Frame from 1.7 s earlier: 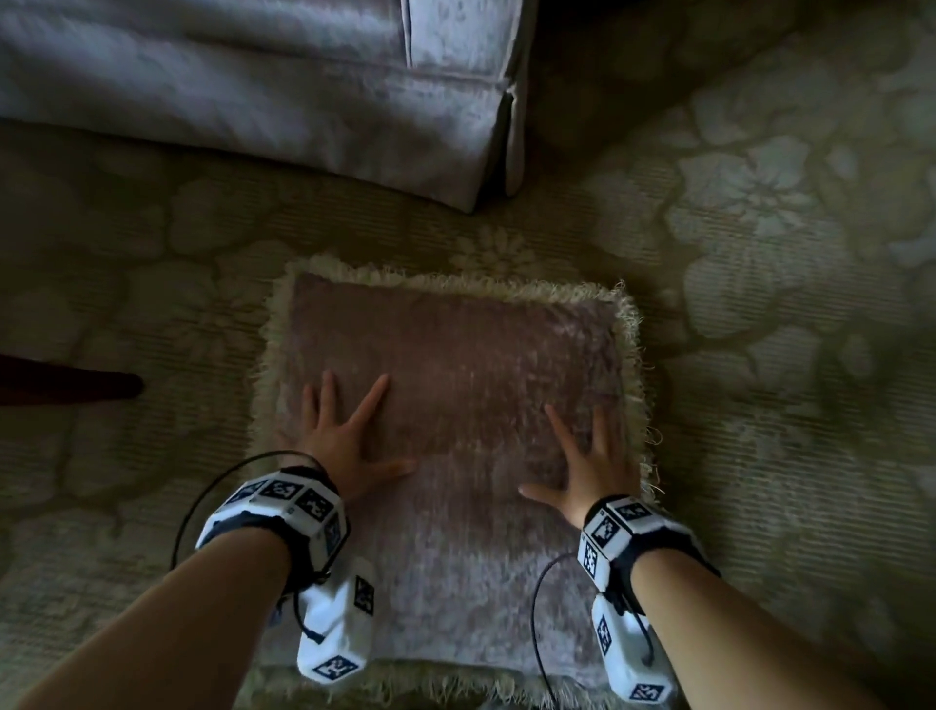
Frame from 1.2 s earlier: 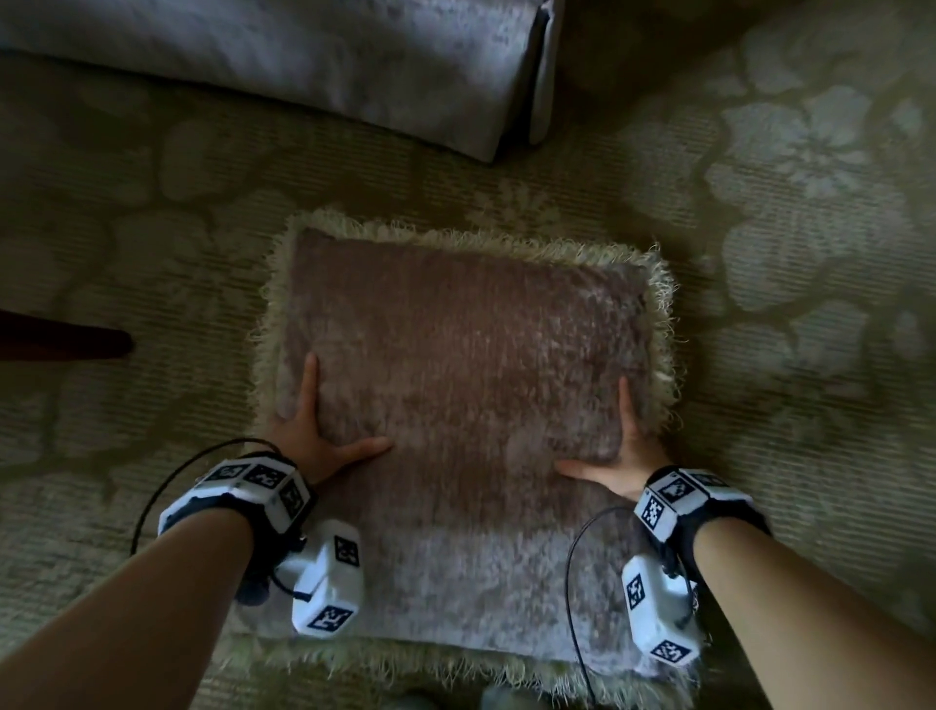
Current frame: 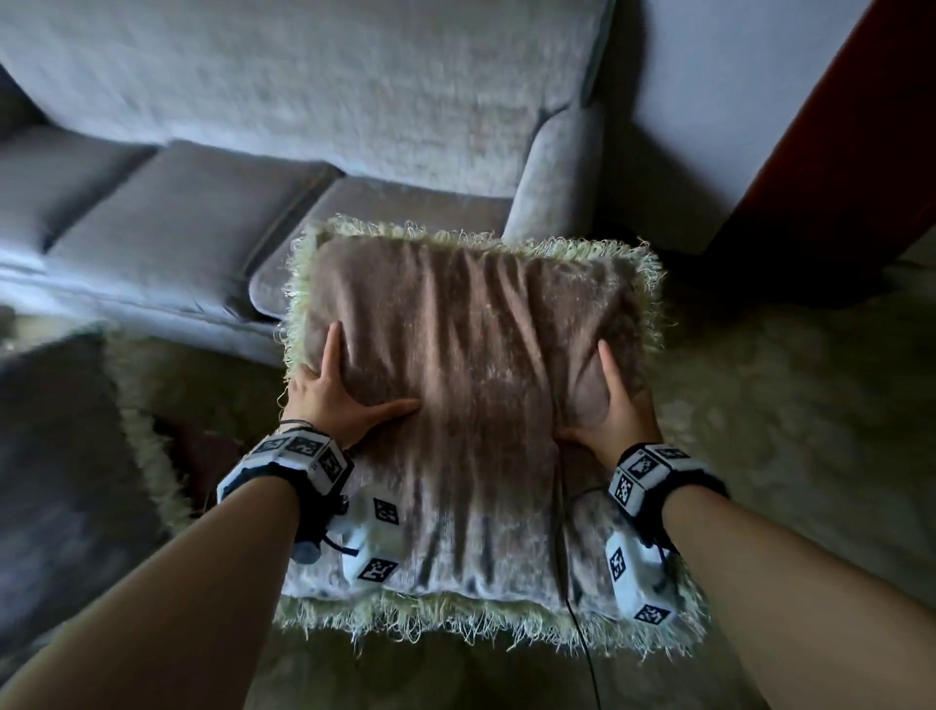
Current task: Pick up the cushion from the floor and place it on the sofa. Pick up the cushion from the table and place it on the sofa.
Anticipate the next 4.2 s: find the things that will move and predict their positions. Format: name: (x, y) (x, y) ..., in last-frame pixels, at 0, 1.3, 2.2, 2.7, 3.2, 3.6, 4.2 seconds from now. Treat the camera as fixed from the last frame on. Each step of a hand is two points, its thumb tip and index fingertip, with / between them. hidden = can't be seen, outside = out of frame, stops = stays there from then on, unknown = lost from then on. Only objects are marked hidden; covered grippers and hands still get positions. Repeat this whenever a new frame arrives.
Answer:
mauve velvet cushion with cream fringe: (475, 427) (407, 60) (447, 132) (452, 147) (463, 150) (479, 139) (479, 139)
left hand: (417, 396)/(330, 318) outside (391, 90)/(360, 59) (393, 111)/(392, 101) (388, 111)/(375, 91) (282, 104)/(283, 102) outside
right hand: (549, 429)/(606, 339) (444, 17)/outside (483, 98)/(513, 82) (465, 118)/(471, 97) (464, 94)/(476, 67) (348, 58)/(351, 65) outside

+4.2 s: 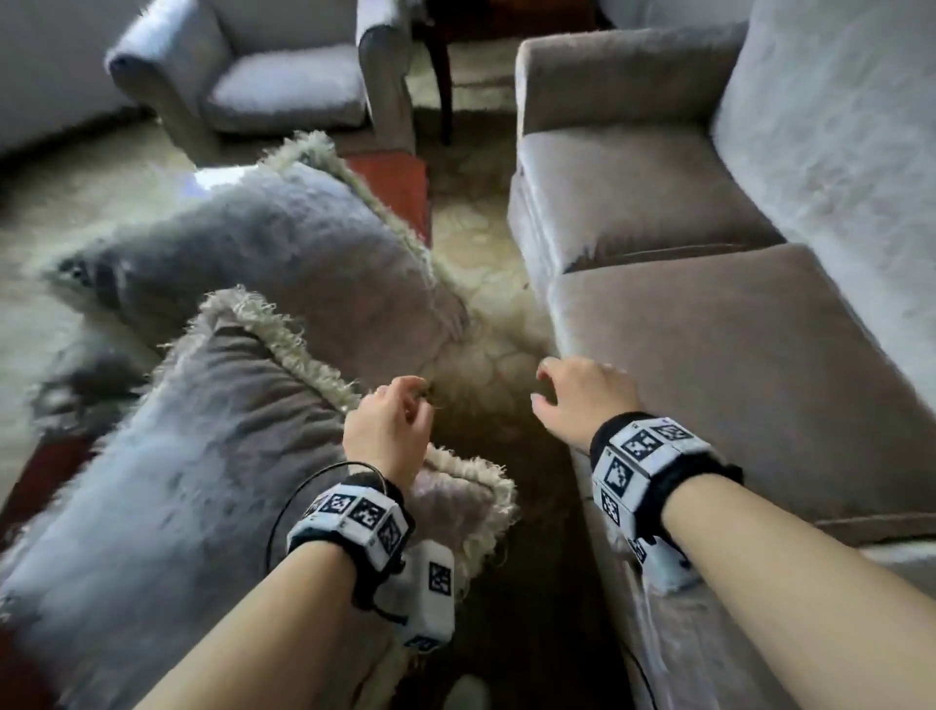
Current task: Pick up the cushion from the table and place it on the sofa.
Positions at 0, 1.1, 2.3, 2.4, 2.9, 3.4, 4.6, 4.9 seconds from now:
mauve velvet cushion with cream fringe: (219, 520) (184, 582) (711, 407) (824, 355) outside outside outside outside
left hand: (425, 398)/(421, 383) (165, 647)/(43, 679) (548, 456)/(446, 350) (632, 395)/(538, 283) (897, 277)/(925, 159) (922, 352)/outside (872, 326)/(909, 301) (810, 261)/(814, 254)
right hand: (532, 387)/(536, 373) (285, 509)/(261, 417) (774, 382)/(807, 275) (875, 362)/outside outside outside outside outside

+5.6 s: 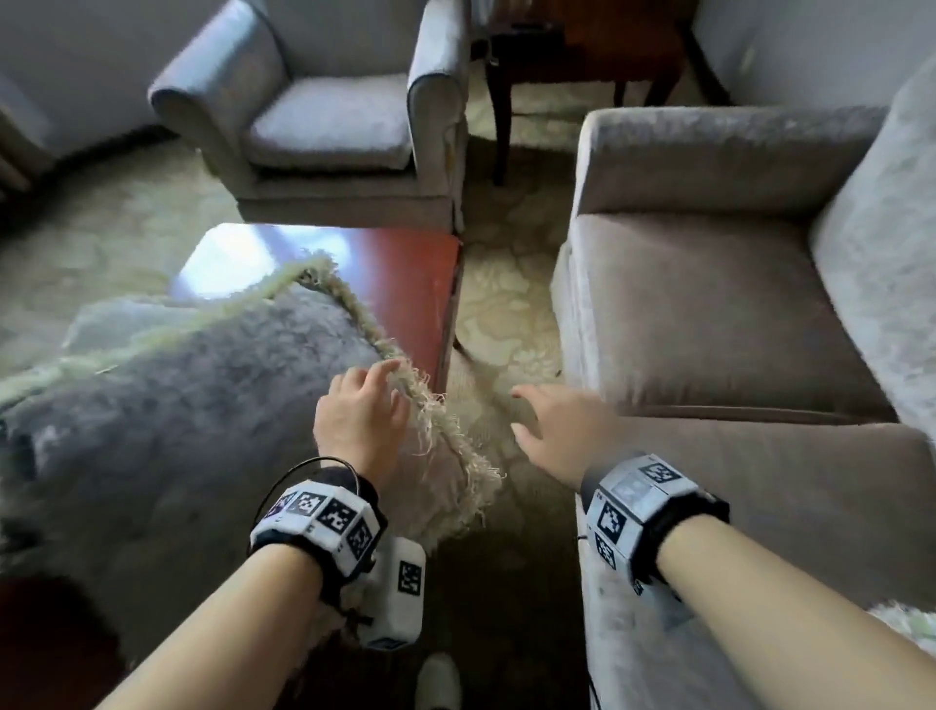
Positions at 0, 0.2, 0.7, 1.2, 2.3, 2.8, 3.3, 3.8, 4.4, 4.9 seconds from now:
mauve velvet cushion with cream fringe: (205, 461) (205, 461) (234, 470) (257, 463) (597, 287) outside outside outside stops
left hand: (404, 387)/(398, 365) (254, 415)/(205, 370) (178, 484)/(91, 472) (194, 478)/(104, 458) (549, 258)/(500, 184) outside outside (864, 302)/(859, 277) (770, 343)/(819, 321) (753, 236)/(749, 233)
right hand: (510, 419)/(508, 386) (342, 440)/(344, 358) (299, 436)/(306, 359) (328, 425)/(342, 342) (669, 300)/(749, 223) outside outside outside outside outside

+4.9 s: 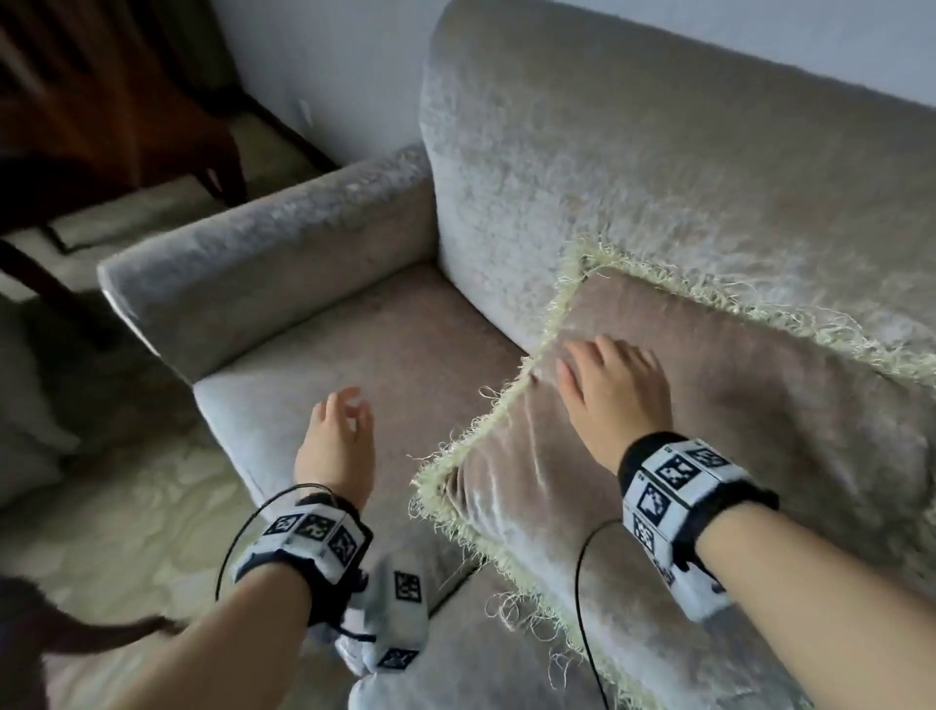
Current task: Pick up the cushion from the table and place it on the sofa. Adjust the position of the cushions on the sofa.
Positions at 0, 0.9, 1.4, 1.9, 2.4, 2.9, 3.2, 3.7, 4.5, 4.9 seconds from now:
mauve velvet cushion with cream fringe: hidden hidden hidden hidden outside outside (17, 172) (359, 197) (407, 251) (402, 259)
right hand: (562, 365)/(569, 370) outside unknown

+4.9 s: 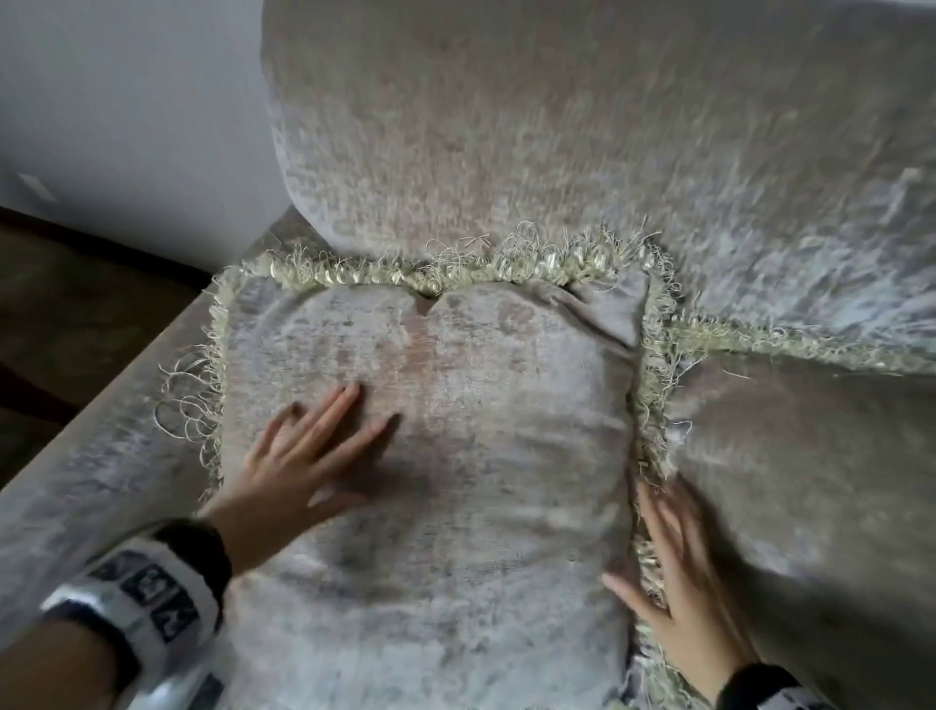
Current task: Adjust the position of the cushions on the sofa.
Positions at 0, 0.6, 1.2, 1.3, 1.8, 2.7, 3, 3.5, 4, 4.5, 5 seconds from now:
mauve velvet cushion with cream fringe: (819, 512) (819, 512) (819, 512) (819, 512) (819, 512) outside outside (886, 575) (801, 480) (723, 472) (656, 405)
mauve velvet cushion with cream fringe: (431, 483) (441, 482) (387, 337) (385, 375) (372, 399) (562, 394) stops
left hand: (372, 492)/(382, 410) (442, 440)/(465, 317) (308, 300)/(249, 162) (309, 350)/(244, 201) (386, 434)/(336, 301) outside outside outside outside/(914, 253) (908, 506)/(873, 327) outside
right hand: (599, 569)/(633, 475) (530, 559)/(603, 441) (537, 356)/(535, 191) (507, 338)/(525, 189) (482, 408)/(505, 305) outside outside outside outside outside outside

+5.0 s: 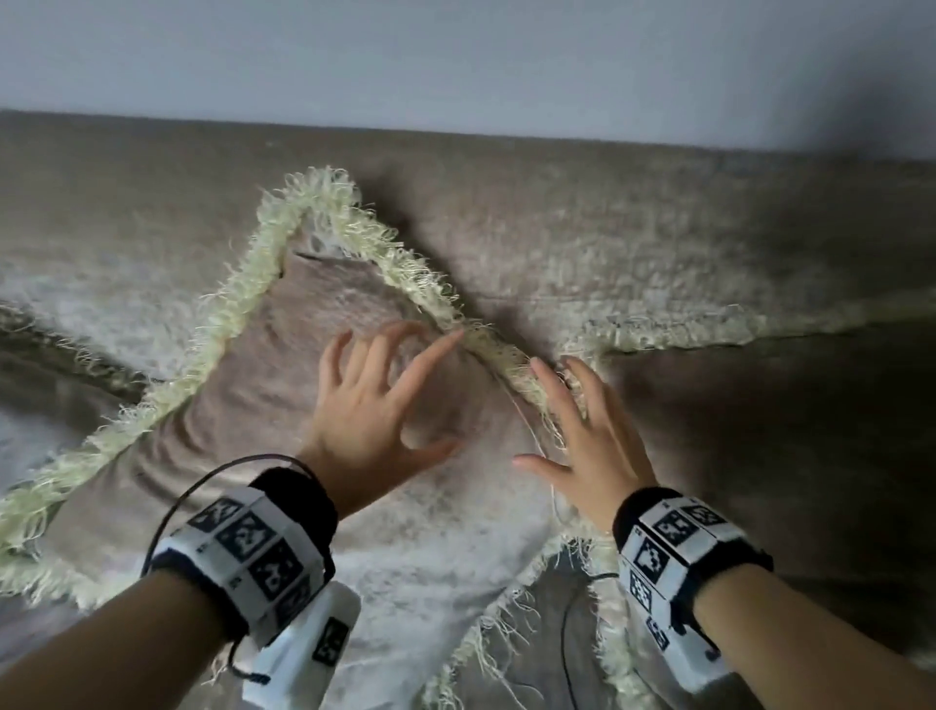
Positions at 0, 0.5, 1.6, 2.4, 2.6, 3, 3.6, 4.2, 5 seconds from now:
mauve velvet cushion with cream fringe: (790, 468) (790, 468) (798, 461) (698, 467) (681, 465) (667, 463) (651, 383) stops
left hand: (461, 442)/(446, 331) (802, 486)/(831, 358) (910, 446)/(851, 337) (757, 479)/(745, 357) (772, 473)/(698, 361) (789, 480)/(712, 366) outside outside outside
right hand: (509, 458)/(535, 358) (896, 535)/outside outside (800, 462)/(878, 357) (790, 466)/(861, 364) (824, 468)/(883, 364) outside outside outside

